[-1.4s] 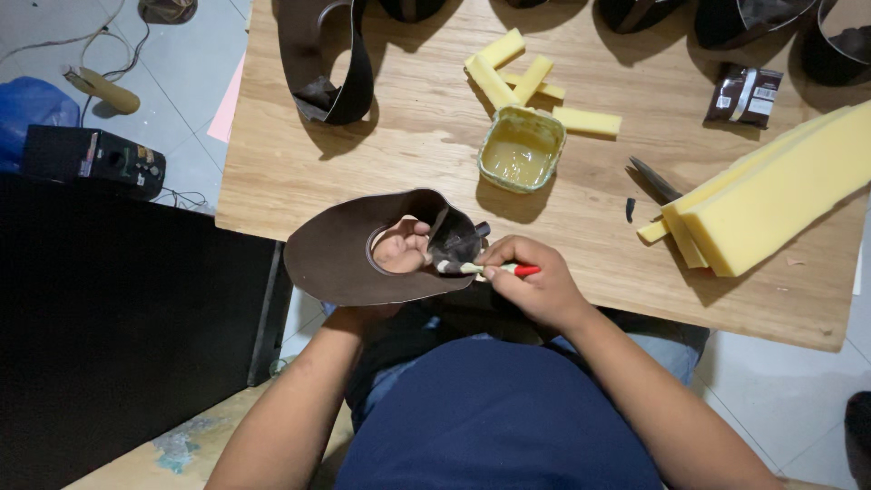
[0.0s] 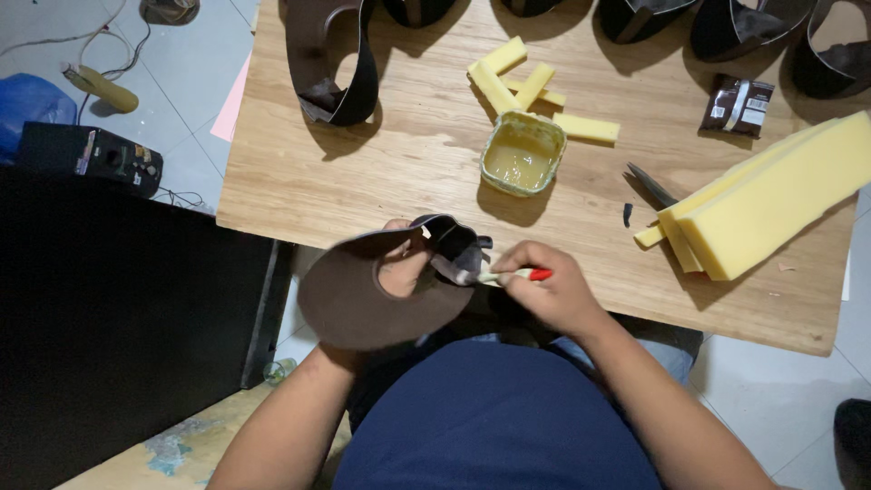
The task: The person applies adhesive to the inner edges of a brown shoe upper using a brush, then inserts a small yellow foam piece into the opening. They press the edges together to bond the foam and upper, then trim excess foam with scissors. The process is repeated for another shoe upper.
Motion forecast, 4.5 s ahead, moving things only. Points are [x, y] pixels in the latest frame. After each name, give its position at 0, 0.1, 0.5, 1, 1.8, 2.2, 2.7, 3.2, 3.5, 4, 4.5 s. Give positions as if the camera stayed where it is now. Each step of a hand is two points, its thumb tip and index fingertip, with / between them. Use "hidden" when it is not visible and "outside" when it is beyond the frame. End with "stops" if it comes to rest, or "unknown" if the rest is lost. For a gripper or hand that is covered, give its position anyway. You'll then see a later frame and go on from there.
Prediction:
brown shoe upper: [386, 282] [382, 289] [366, 311] [373, 292] [435, 274] [433, 65] [451, 8] stops
red-tipped glue brush: [504, 276] [529, 270] [558, 256] [576, 247] [566, 243] stops
left hand: [443, 287]/[434, 253] [428, 257]/[430, 240] [409, 287]/[424, 256] [422, 267]/[433, 247] [462, 253]/[472, 243] [292, 265]/[293, 255] [313, 323]/[314, 330] [302, 275]/[269, 262] [410, 206]/[387, 163] [426, 203]/[404, 161] [428, 201]/[404, 156]
right hand: [508, 280]/[506, 275] [530, 272]/[531, 267] [571, 243]/[582, 235] [584, 240]/[597, 226] [487, 246]/[485, 221] [490, 89]/[492, 65] [477, 75]/[499, 30] [722, 240]/[751, 235] [750, 235]/[770, 243] [674, 283]/[680, 270] [512, 202]/[568, 106]

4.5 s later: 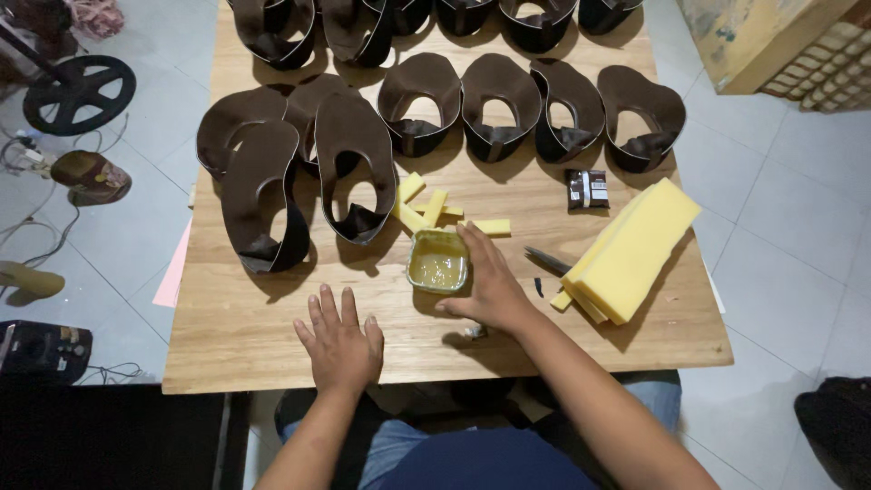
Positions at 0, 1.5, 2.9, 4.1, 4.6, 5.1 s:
square glue container: [440, 263] [560, 216] stops
left hand: [372, 323]/[344, 290] [366, 333]/[338, 302] [364, 331]/[338, 300] [369, 320]/[339, 284] [370, 301]/[348, 265] [370, 303]/[350, 267]
right hand: [441, 308]/[460, 228] [645, 406]/[642, 411] [630, 470]/[631, 483] [445, 230]/[450, 228] [425, 300]/[435, 275] [425, 257]/[432, 254]

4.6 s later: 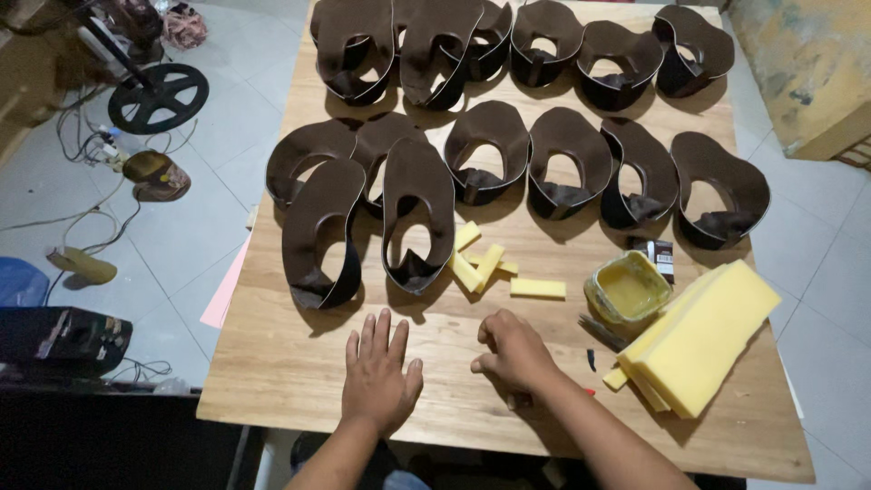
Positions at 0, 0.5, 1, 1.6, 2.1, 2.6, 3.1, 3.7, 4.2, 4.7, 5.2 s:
brown shoe upper: [619, 63] [619, 63] [613, 54] [641, 64] [419, 401] [419, 440] [407, 425] [426, 458] [414, 463] [419, 454] [418, 447]
small yellow foam strip: [538, 289] [538, 289] [538, 289] [538, 289] [538, 289] [526, 291] [505, 410] [490, 434] [499, 410] [467, 418] [470, 424]
left hand: [418, 361]/[401, 319] [418, 361]/[401, 320] [416, 358]/[401, 315] [417, 360]/[401, 320] [408, 400]/[427, 383] [440, 460]/[445, 419] [440, 422]/[435, 392] [482, 441]/[463, 419] [460, 437]/[450, 420] [462, 435]/[458, 420] [462, 429]/[463, 418]
right hand: [474, 367]/[487, 340] [480, 321]/[487, 318] [606, 100]/[632, 55] [657, 110]/[671, 100] [531, 449]/[529, 425] [535, 312]/[532, 282] [507, 419]/[502, 408] [490, 445]/[479, 431] [498, 422]/[497, 414] [474, 425]/[478, 415] [469, 419]/[477, 408]

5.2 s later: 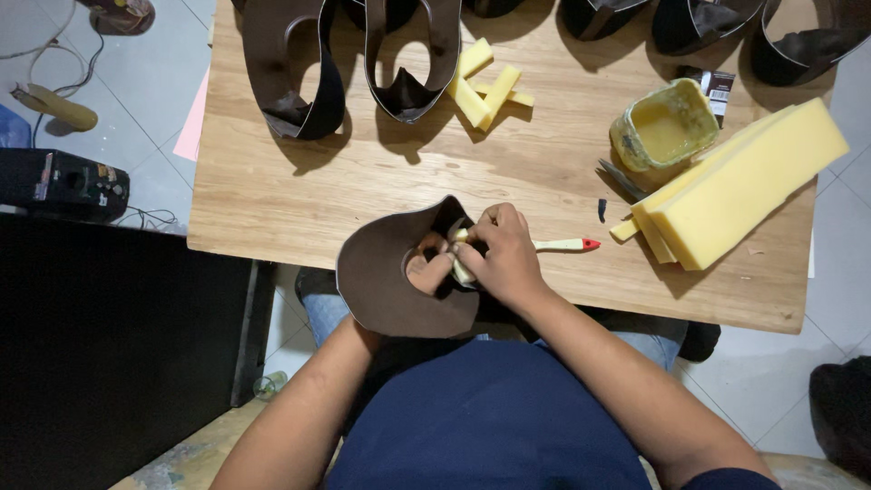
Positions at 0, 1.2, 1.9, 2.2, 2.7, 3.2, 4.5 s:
brown shoe upper: [406, 272] [405, 241] [407, 239] [406, 243] [403, 257] [407, 261] [419, 288]
red-tipped glue brush: [558, 245] [577, 183] [575, 197] stops
small yellow foam strip: [461, 259] [459, 239] [468, 250] [468, 256] [466, 260] [464, 251] hidden
left hand: [449, 254]/[452, 244] [440, 241]/[432, 245] [458, 244]/[453, 247] [456, 247]/[449, 252] [453, 252]/[447, 253] [452, 247]/[452, 238] [445, 254]/[448, 250]
right hand: [460, 251]/[470, 242] [562, 194]/[587, 191] [471, 238]/[480, 225] [468, 240]/[473, 227] [467, 235]/[482, 200] [481, 231]/[499, 210] [472, 252]/[480, 249]

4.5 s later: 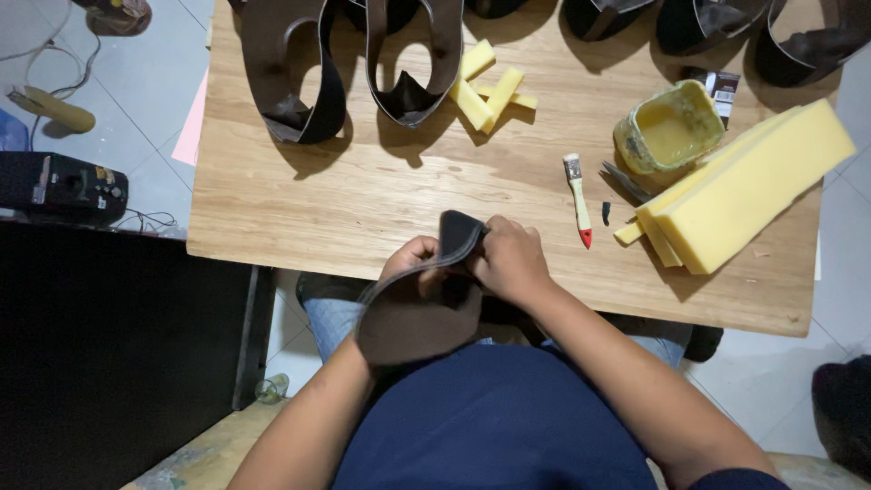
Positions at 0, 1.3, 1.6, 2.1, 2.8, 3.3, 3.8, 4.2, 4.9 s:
brown shoe upper: [422, 293] [514, 231] [527, 274] [402, 308] [404, 301] [438, 322] [431, 343] [434, 345] [438, 348]
left hand: [448, 258]/[451, 254] [458, 249]/[451, 229] [477, 261]/[486, 256] [464, 269]/[473, 262] [474, 273]/[481, 259] [477, 321]/[479, 276] [458, 256]/[454, 242] [464, 274]/[453, 240] [484, 272]/[465, 233]
right hand: [475, 256]/[483, 252] [492, 263]/[499, 227] [505, 258]/[492, 241] [497, 267]/[487, 265] [478, 281]/[489, 255] [475, 276]/[473, 256] [489, 275]/[497, 262] [484, 282]/[499, 269] [465, 304]/[450, 273]

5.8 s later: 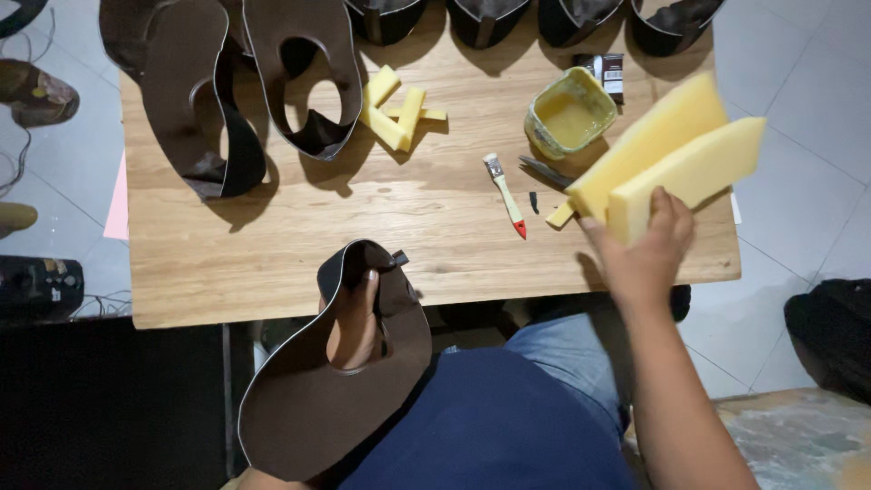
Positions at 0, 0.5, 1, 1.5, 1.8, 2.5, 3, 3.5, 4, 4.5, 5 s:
brown shoe upper: [336, 361] [302, 351] [322, 317] [302, 320] [305, 312] [298, 313] [303, 309] [266, 265] [306, 240] [384, 319] [305, 262]
stack of yellow foam sheets: [670, 161] [707, 171] [700, 178] [700, 178] [700, 178] [683, 157] [656, 176] stops
red-handled scissors: [550, 174] [550, 174] [550, 174] [579, 193] [566, 213] [568, 212] [564, 205] [562, 240] [472, 290] [443, 242] [492, 246]
left hand: [373, 272]/[371, 261] [369, 287]/[366, 266] [388, 292]/[380, 258] [375, 286]/[385, 258] [380, 285]/[386, 253] [372, 287]/[377, 256] [356, 274]/[368, 254] [333, 270]/[347, 264] [363, 256]/[376, 265] [404, 280]/[406, 268] [355, 266]/[377, 262]
right hand: [593, 227]/[663, 192] [685, 267]/[709, 234] [646, 238]/[653, 216] [595, 223]/[603, 206] [608, 229]/[618, 214] [658, 233]/[694, 199] [570, 242]/[573, 214] [573, 279]/[597, 250] [473, 328]/[476, 295] [426, 280]/[449, 231] [487, 277]/[502, 235]

